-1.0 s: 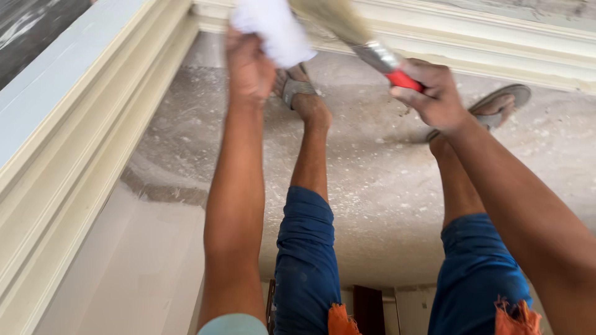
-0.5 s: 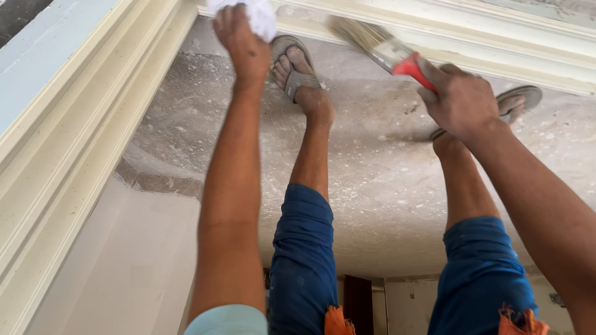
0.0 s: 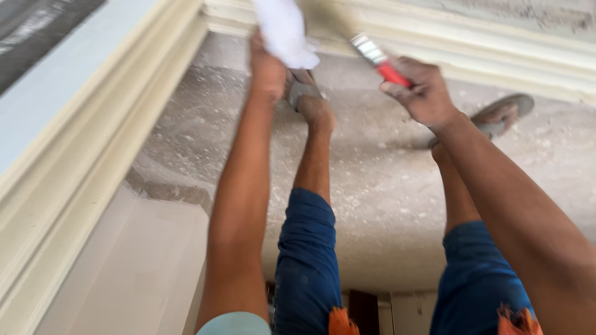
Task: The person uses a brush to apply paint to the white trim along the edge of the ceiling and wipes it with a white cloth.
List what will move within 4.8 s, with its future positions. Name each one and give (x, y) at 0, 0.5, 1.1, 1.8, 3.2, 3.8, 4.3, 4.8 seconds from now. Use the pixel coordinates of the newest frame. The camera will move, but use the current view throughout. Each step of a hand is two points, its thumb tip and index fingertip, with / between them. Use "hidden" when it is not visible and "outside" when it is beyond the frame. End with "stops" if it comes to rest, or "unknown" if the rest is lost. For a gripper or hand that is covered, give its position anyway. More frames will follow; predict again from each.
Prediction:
red-handled paintbrush: (367, 47) (462, 74) (410, 36) (372, 33) (427, 32) (340, 44) (401, 58) (514, 127)
white cloth: (284, 33) (250, 16) (334, 17) hidden (284, 33) (250, 17) (319, 170) (354, 223)
left hand: (282, 43)/(284, 25) (229, 12)/outside (320, 11)/outside (319, 25)/(316, 22) (282, 54)/(287, 39) (289, 20)/(263, 23) (300, 146)/(292, 126) (352, 238)/(347, 230)
right hand: (382, 93)/(379, 79) (486, 116)/(494, 87) (427, 82)/(425, 66) (414, 67)/(415, 39) (420, 93)/(422, 88) (376, 76)/(379, 61) (411, 122)/(430, 86) (496, 137)/(487, 137)

